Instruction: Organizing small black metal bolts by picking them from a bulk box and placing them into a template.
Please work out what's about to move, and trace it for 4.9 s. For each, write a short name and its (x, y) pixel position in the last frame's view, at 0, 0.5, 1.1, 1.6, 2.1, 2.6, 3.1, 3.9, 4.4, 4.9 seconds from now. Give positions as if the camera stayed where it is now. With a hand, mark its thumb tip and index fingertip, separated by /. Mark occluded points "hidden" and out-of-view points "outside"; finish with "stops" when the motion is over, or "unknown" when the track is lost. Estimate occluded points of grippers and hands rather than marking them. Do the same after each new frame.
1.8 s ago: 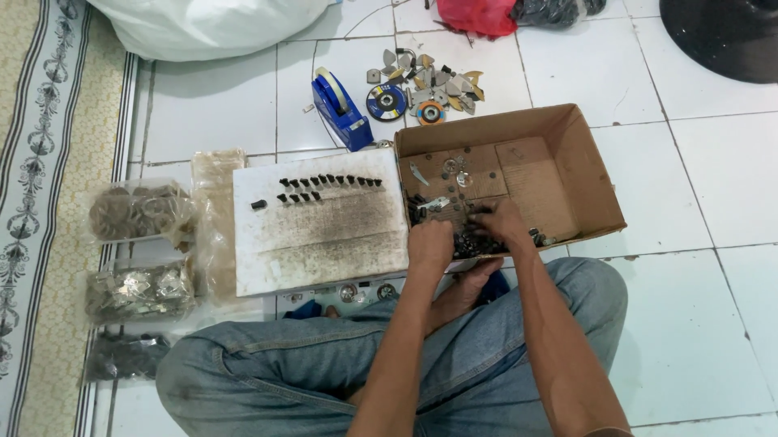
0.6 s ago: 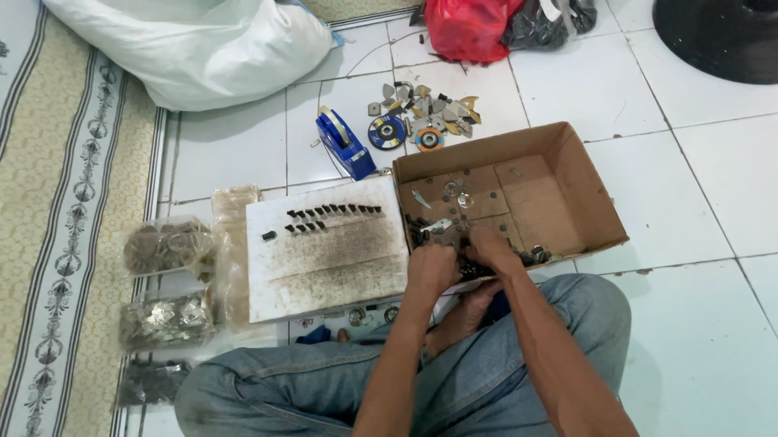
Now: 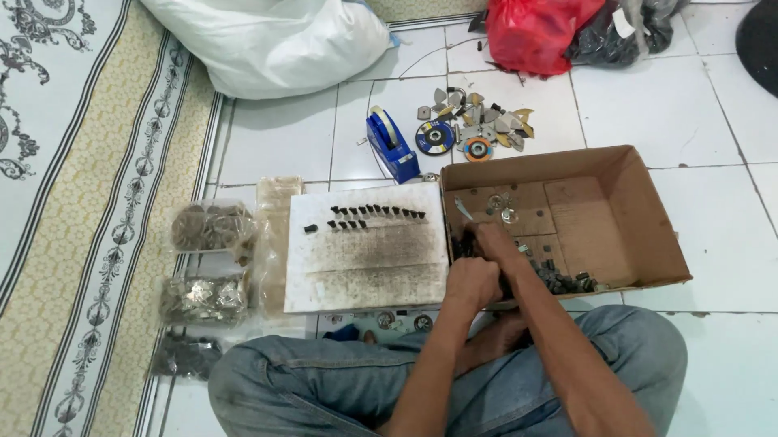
small black metal bolt: hidden hidden (492, 242) (497, 237) (495, 238) (495, 256) (481, 250) (441, 269) (369, 229) (366, 224)
left hand: (487, 283)/(481, 289) (489, 251)/(486, 242) (487, 243)/(479, 237) (487, 239)/(482, 234) (489, 242)/(483, 236) (488, 255)/(492, 249) (477, 254)/(474, 245) (437, 273)/(441, 265) (374, 251)/(365, 232) (373, 248)/(363, 227)
right hand: (471, 232)/(481, 243) (498, 251)/(501, 247) (507, 241)/(509, 235) (507, 238)/(509, 229) (505, 240)/(502, 233) (499, 253)/(501, 247) (489, 252)/(490, 242) (452, 273)/(452, 261) (381, 227)/(377, 219) (380, 228)/(375, 214)

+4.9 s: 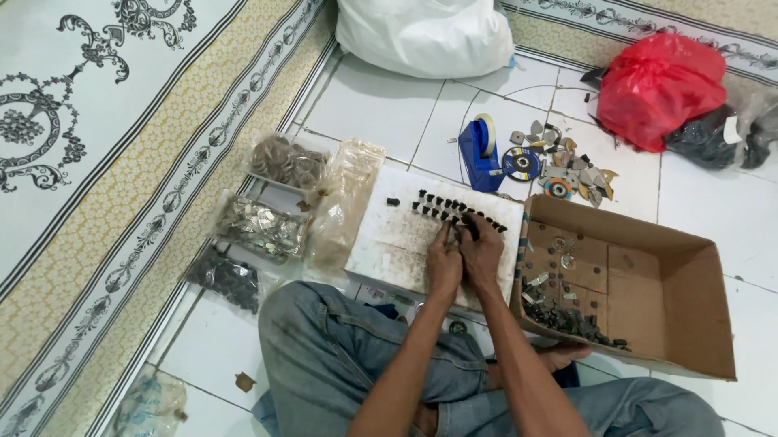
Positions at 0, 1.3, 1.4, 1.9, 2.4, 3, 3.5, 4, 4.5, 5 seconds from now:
left hand: (453, 245)/(447, 221) (539, 298)/(546, 291) (539, 297)/(546, 290) (536, 301)/(542, 291) (532, 299)/(537, 290) (533, 290)/(541, 283) (538, 286)/(543, 284) (533, 287)/(537, 281) (526, 286)/(533, 279) (528, 284)/(532, 277)
right hand: (463, 229)/(465, 214) (531, 293)/(527, 288) (532, 292)/(528, 283) (547, 300)/(544, 303) (550, 287)/(553, 281) (524, 291)/(526, 281) (518, 297)/(516, 286) (538, 304)/(539, 287) (532, 304)/(540, 311) (540, 310)/(544, 311)

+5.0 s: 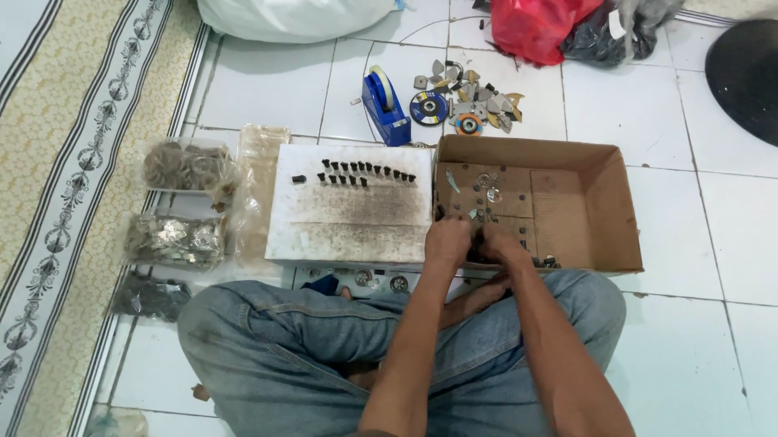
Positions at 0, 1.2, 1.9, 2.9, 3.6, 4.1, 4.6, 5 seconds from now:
small black metal bolt: hidden hidden hidden (480, 212) (479, 221) (440, 241) (402, 213) (383, 177)
left hand: (459, 228)/(463, 221) (462, 229)/(464, 222) (460, 231)/(465, 238) (473, 217)/(468, 209) (478, 226)/(476, 217) (436, 249)/(436, 243) (407, 232)/(397, 211) (386, 204)/(377, 180)
right hand: (485, 248)/(490, 248) (501, 248)/(492, 239) (500, 240)/(504, 237) (488, 213)/(489, 207) (477, 230)/(484, 227) (447, 251)/(449, 235) (413, 210)/(413, 202) (396, 178)/(388, 169)

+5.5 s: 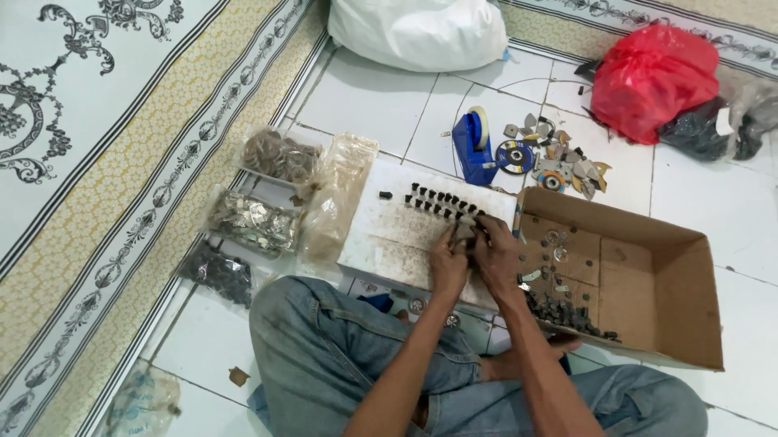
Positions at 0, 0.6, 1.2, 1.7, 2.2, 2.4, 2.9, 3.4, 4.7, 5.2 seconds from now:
left hand: (458, 244)/(457, 223) (536, 289)/(540, 289) (524, 289)/(531, 280) (529, 295)/(535, 294) (528, 292)/(534, 294) (531, 294)/(535, 299) (535, 292)/(538, 295) (537, 281)/(557, 269) (529, 290)/(547, 279) (546, 281)/(543, 269)
right hand: (477, 230)/(476, 219) (556, 316)/(549, 306) (522, 310)/(524, 300) (548, 301)/(547, 289) (556, 307)/(554, 294) (556, 303)/(551, 293) (559, 295)/(553, 289) (553, 295)/(549, 285) (544, 287)/(543, 285) (565, 283)/(563, 267)

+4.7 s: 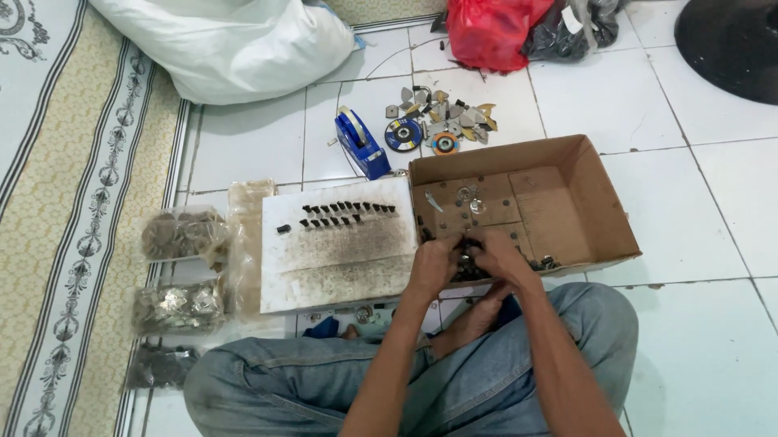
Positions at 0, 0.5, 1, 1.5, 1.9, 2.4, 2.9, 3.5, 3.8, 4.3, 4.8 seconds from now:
small black metal bolt: hidden (461, 232) (460, 224) (458, 227) (460, 232) (428, 250) (373, 218) stops
left hand: (449, 253)/(460, 236) (457, 239)/(452, 229) (457, 230)/(452, 224) (455, 232)/(450, 227) (459, 237)/(455, 229) (421, 260)/(423, 249) (373, 242)/(364, 222) (370, 238)/(360, 216) (376, 242)/(368, 224) (460, 239)/(464, 227) (454, 249)/(457, 244)
right hand: (465, 242)/(467, 240) (471, 234)/(466, 220) (467, 223)/(467, 218) (466, 229)/(464, 221) (465, 233)/(463, 230) (437, 258)/(435, 247) (377, 220)/(373, 212) (379, 216)/(375, 204) (389, 220)/(385, 208) (500, 247)/(509, 245) (463, 240)/(464, 238)

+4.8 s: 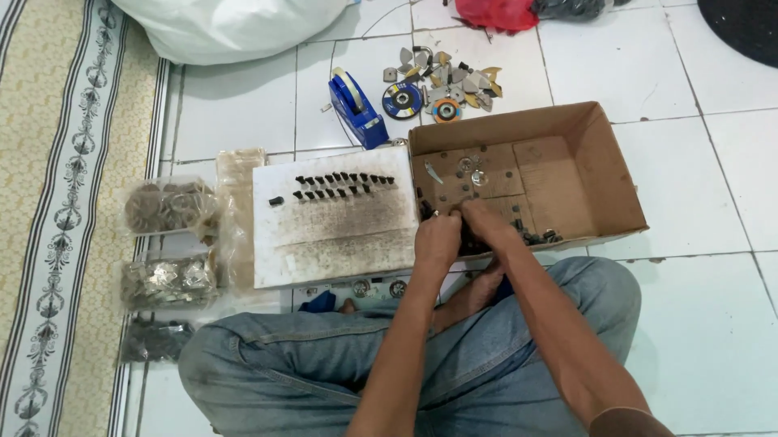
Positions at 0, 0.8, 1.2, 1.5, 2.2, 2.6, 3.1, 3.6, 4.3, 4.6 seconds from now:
left hand: (448, 228)/(452, 222) (447, 231)/(453, 218) (446, 233)/(450, 222) (448, 232)/(450, 222) (444, 231)/(445, 236) (445, 233)/(447, 228) (443, 234)/(445, 242) (445, 232)/(447, 240) (439, 207)/(441, 217) (445, 215)/(446, 221)
right hand: (458, 217)/(459, 215) (463, 225)/(465, 230) (468, 233)/(467, 222) (474, 226)/(475, 215) (482, 219)/(486, 230) (488, 232)/(494, 235) (500, 232)/(498, 218) (493, 214)/(489, 202) (486, 212)/(484, 201) (484, 211)/(486, 201)

